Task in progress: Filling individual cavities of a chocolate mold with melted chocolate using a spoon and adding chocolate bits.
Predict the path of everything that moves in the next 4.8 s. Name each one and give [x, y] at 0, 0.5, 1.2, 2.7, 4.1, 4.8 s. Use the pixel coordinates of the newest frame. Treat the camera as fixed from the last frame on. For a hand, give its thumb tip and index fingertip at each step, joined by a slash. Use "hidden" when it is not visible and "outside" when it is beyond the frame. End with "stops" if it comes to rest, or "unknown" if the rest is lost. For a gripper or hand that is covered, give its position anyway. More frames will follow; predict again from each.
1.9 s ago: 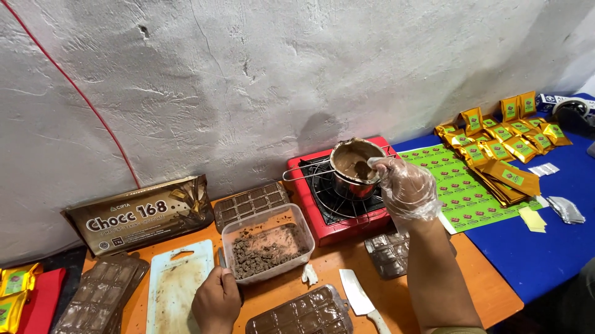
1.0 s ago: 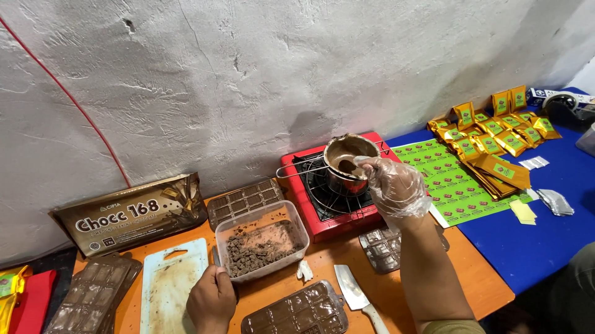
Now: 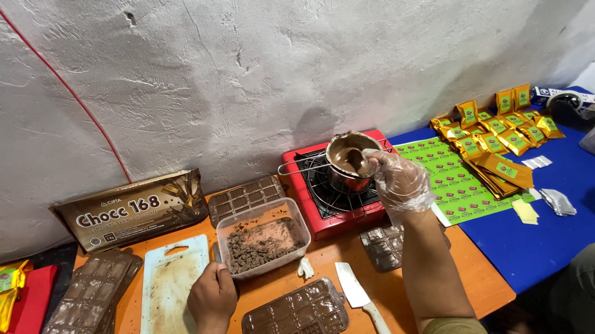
metal spoon: [361, 159] [359, 160] [356, 135] [364, 149] [370, 158] [371, 169]
right hand: [374, 159]/[369, 155] [377, 161]/[370, 160] [367, 122]/[365, 126] [374, 130]/[376, 131] [408, 158]/[407, 158] [407, 173]/[406, 176]

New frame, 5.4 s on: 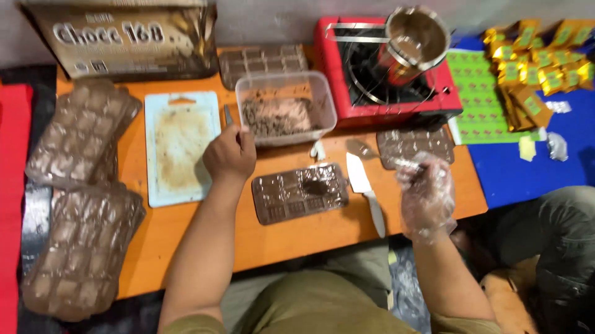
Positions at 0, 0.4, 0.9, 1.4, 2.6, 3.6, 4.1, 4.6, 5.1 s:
metal spoon: [386, 157] [369, 207] [363, 208] [365, 209] [377, 206] [374, 211] [374, 213] [378, 211] [370, 211]
right hand: [435, 162]/[430, 167] [400, 212]/[396, 214] [393, 214]/[388, 216] [395, 215]/[392, 217] [407, 214]/[404, 216] [404, 216]/[400, 219] [404, 219]/[403, 220] [409, 218]/[409, 220] [401, 217]/[397, 220]

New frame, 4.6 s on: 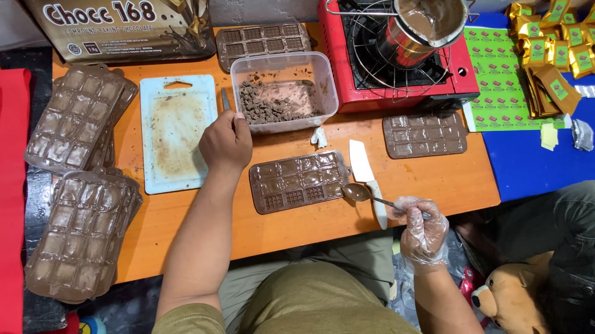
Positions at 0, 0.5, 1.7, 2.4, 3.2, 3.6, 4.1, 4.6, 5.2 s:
metal spoon: [381, 200] [372, 201] [379, 199] [385, 197] [334, 205] [333, 205] [338, 205] [343, 205] [361, 190]
right hand: [414, 208]/[414, 211] [405, 207]/[401, 211] [416, 209]/[417, 209] [421, 206]/[422, 205] [357, 229]/[351, 222] [356, 231]/[352, 224] [360, 227]/[360, 223] [364, 220]/[362, 216] [397, 187]/[397, 190]

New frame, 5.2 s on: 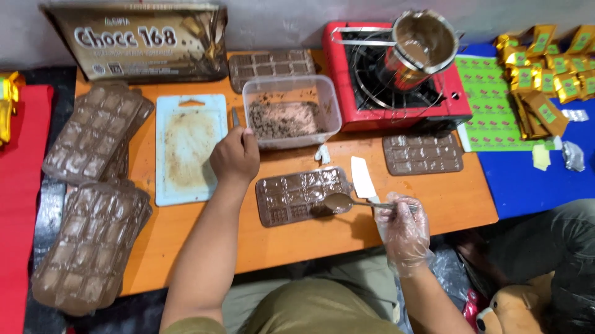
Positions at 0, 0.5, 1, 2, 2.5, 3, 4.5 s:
metal spoon: [363, 204] [438, 129] [457, 45] [447, 49] [441, 52] [444, 47] [440, 52]
right hand: [397, 201]/[398, 204] [492, 134]/[485, 138] [480, 43]/[471, 35] [468, 48]/[456, 43] [465, 64]/[454, 47] [460, 53]/[455, 42] [456, 63]/[453, 48]

